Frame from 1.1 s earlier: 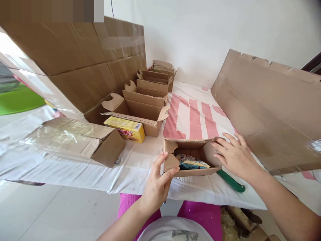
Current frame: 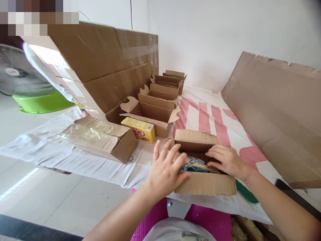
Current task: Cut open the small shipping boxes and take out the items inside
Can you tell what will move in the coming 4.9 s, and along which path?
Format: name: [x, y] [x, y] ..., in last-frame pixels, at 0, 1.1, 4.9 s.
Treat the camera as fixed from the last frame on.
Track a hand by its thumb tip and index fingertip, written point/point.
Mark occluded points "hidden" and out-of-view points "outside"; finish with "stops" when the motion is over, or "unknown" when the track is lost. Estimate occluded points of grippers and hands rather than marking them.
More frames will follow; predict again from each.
small cardboard shipping box: [203, 164] [199, 165] [159, 137]
colorful snack packet: [197, 166] [197, 162] [215, 158]
left hand: [189, 171]/[186, 157] [181, 176]/[169, 141] [151, 158]/[139, 149]
right hand: [209, 162]/[206, 155] [215, 157]/[211, 160] [173, 153]/[174, 144]

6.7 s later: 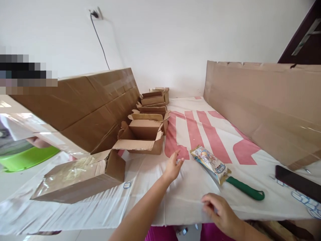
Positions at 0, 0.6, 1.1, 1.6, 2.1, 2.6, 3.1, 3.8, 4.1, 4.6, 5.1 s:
colorful snack packet: [211, 164] [200, 136] [186, 161] [141, 162] [140, 157] stops
small cardboard shipping box: [80, 177] [80, 177] [80, 177] [80, 177] [80, 177] [80, 177] [91, 191] [139, 190] [201, 188] [206, 188] [205, 191]
green utility knife: [243, 187] [243, 187] [243, 187] [243, 187] [243, 187] [243, 187] [243, 187] [243, 187] [243, 187] [222, 181] [199, 175]
left hand: [182, 158]/[180, 150] [188, 133]/[187, 133] [176, 161]/[172, 162] [137, 169]/[131, 165] [146, 163]/[140, 155] [114, 171]/[94, 166] [90, 211]/[78, 193] [100, 192]/[109, 181] [170, 205]/[166, 185] [175, 204]/[178, 188] [177, 203]/[179, 187]
right hand: [204, 205]/[201, 205] [210, 142]/[210, 139] [199, 156]/[199, 156] [171, 177]/[169, 174] [173, 183]/[171, 184] [173, 183]/[171, 184] [173, 183]/[171, 185] [174, 213]/[173, 178] [246, 213]/[225, 178] [236, 181]/[232, 175] [220, 172]/[198, 168]

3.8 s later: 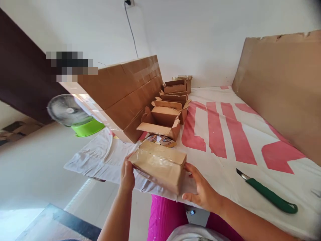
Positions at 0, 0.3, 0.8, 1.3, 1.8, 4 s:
small cardboard shipping box: [159, 166] [216, 179] [222, 179] [220, 182] [223, 192] [219, 191]
green utility knife: [267, 191] [267, 191] [238, 177] [217, 166] [205, 161] hidden
left hand: [130, 160]/[136, 154] [184, 185]/[181, 168] [188, 186]/[192, 173] [190, 186]/[194, 173] [192, 186]/[194, 172] [192, 199]/[197, 190]
right hand: [187, 193]/[188, 163] [267, 219]/[246, 178] [260, 185]/[255, 177] [242, 169]/[216, 160] [214, 171]/[203, 166] [258, 173]/[252, 171]

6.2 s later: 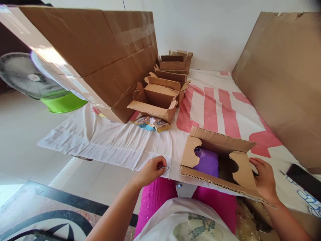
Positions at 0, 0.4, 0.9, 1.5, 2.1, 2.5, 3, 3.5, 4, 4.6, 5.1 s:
small cardboard shipping box: [218, 165] [218, 165] [218, 165] [218, 165] [223, 176] [221, 171] [217, 169] [219, 171] [220, 169] [205, 144] [199, 122]
purple tissue pack: [207, 163] [207, 163] [207, 163] [207, 163] [207, 163] [207, 163] [207, 163] [209, 162] [209, 164] [294, 147] [232, 176]
small square tag: [165, 168] [190, 180] [226, 197] [295, 182] hidden hidden hidden hidden hidden [319, 205] hidden
left hand: [164, 169]/[165, 168] [191, 199]/[193, 200] [215, 202]/[211, 200] [189, 184]/[187, 188] [191, 179]/[203, 176] [201, 185]/[201, 162] [185, 179]/[175, 142] [191, 180]/[181, 137] [193, 179]/[182, 139] [185, 161]/[172, 128] [183, 135]/[172, 124]
right hand: [249, 166]/[248, 162] [252, 204]/[245, 204] [239, 195]/[234, 196] [299, 185]/[296, 181] [250, 195]/[236, 174] [248, 178]/[254, 176] [257, 180]/[252, 174] [229, 179]/[217, 156] [220, 162]/[220, 166] outside [248, 172]/[244, 174]

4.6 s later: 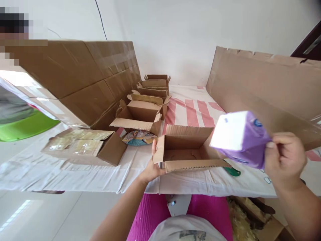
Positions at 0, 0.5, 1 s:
small cardboard shipping box: [188, 150] [182, 131] [184, 131]
purple tissue pack: [241, 139] [214, 174] [209, 173]
left hand: [173, 170]/[158, 139] [169, 145]/[158, 136] [198, 180]/[194, 160]
right hand: [266, 144]/[268, 146] [226, 169]/[223, 171] [212, 170]/[214, 157]

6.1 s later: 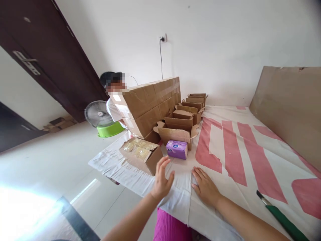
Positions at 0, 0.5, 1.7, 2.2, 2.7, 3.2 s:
small cardboard shipping box: [141, 154] [154, 159] [247, 211] [247, 212] [251, 217] [258, 227]
green utility knife: [279, 216] [279, 216] [294, 185] [236, 185] [249, 196] [272, 209]
left hand: [172, 171]/[170, 161] [137, 155]/[135, 157] [209, 203]/[212, 196] [209, 204]/[212, 197] [211, 204]/[213, 197] [214, 204]/[216, 198]
right hand: [194, 183]/[191, 170] [198, 184]/[196, 170] [318, 199]/[306, 185] [247, 187]/[237, 178] [264, 204]/[251, 187] [291, 218]/[274, 199]

